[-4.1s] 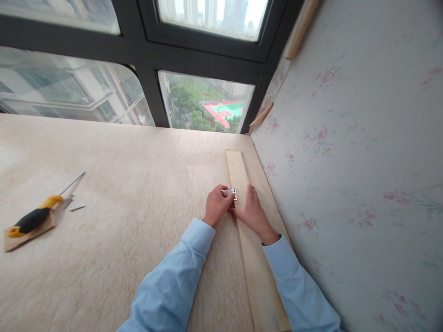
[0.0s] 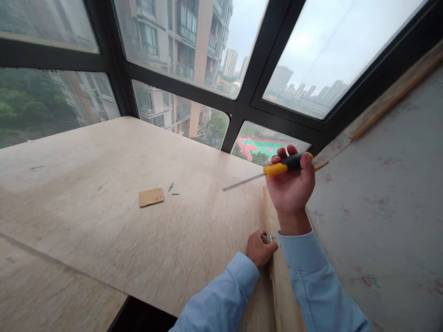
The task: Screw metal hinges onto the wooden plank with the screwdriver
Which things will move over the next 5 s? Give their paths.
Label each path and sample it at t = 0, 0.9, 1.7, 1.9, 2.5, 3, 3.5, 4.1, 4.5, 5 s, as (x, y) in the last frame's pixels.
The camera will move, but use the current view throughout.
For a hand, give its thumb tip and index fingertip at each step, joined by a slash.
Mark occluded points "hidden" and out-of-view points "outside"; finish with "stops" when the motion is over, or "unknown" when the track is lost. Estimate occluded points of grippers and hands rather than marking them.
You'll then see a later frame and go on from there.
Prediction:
yellow and black screwdriver: (278, 169) (325, 227) (328, 233) (326, 233) (322, 231) (316, 230) stops
right hand: (302, 153)/(283, 145) (333, 225)/(341, 211) (331, 234)/(349, 224) (328, 234)/(348, 224) (322, 231)/(339, 220) (311, 235)/(317, 221) (315, 235)/(315, 220) (313, 235)/(312, 220) (318, 238)/(313, 215) (316, 235)/(319, 215)

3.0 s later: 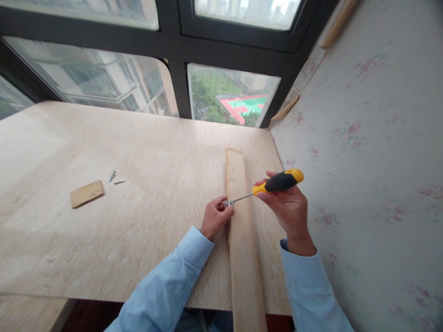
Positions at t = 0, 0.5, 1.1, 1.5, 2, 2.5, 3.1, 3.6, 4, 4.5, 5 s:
right hand: (258, 195)/(268, 175) (259, 194)/(263, 176) (259, 194)/(262, 176) (262, 196)/(262, 170) (261, 193)/(269, 169) (260, 192)/(270, 168) (263, 192)/(273, 167) (262, 192)/(271, 170) (255, 191)/(267, 173) stops

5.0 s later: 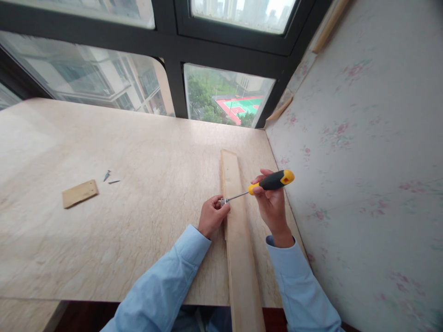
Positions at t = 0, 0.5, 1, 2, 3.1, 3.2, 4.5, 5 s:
right hand: (252, 186)/(260, 172) (251, 187)/(261, 172) (250, 188)/(262, 173) (252, 190)/(262, 180) (265, 188)/(277, 173) (259, 192)/(281, 179) (274, 191)/(280, 166) (271, 193)/(275, 172)

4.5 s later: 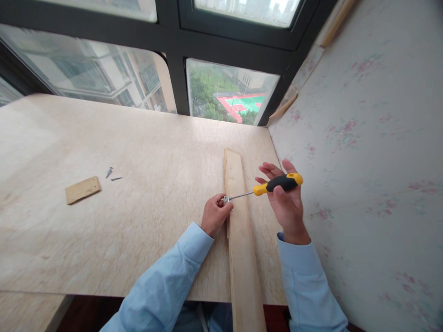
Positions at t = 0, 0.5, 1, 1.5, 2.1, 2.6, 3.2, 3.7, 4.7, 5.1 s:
right hand: (279, 189)/(285, 164) (275, 192)/(280, 171) (279, 192)/(282, 172) (265, 191)/(283, 179) (265, 189)/(280, 175) (259, 189)/(280, 178) (265, 189)/(280, 175) (274, 190)/(279, 168) (275, 192)/(285, 163) (271, 187)/(286, 165)

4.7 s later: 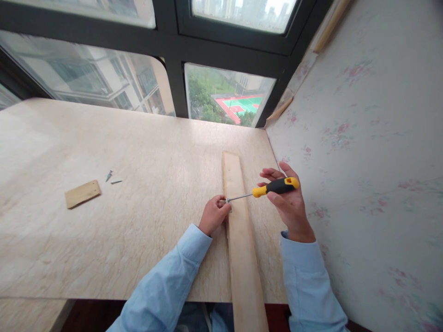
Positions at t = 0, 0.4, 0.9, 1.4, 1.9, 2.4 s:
yellow and black screwdriver: (267, 189) (268, 189) (267, 188) (267, 190) (287, 194) (264, 199)
right hand: (272, 193)/(282, 164) (269, 188)/(283, 166) (264, 188)/(278, 168) (264, 187)/(276, 181) (290, 175)/(290, 175) (252, 185)/(258, 190)

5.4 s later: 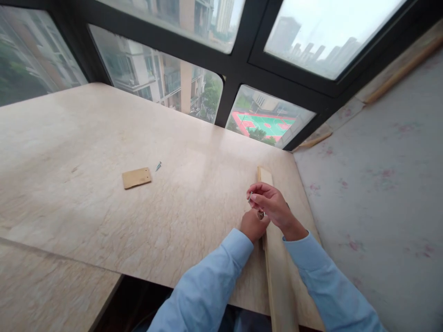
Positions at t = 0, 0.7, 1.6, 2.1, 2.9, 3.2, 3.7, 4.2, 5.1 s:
yellow and black screwdriver: hidden (310, 215) (310, 215) (310, 215) (310, 215) (303, 217) (328, 205) stops
thin dark screw: (249, 196) (274, 219) (268, 221) stops
right hand: (251, 196)/(251, 192) (280, 219)/(277, 216) (274, 223)/(270, 221) (273, 223)/(268, 221) (272, 223)/(272, 222) (290, 218)/(289, 212) (321, 206)/(313, 202) (305, 208)/(306, 199) (306, 208)/(306, 198)

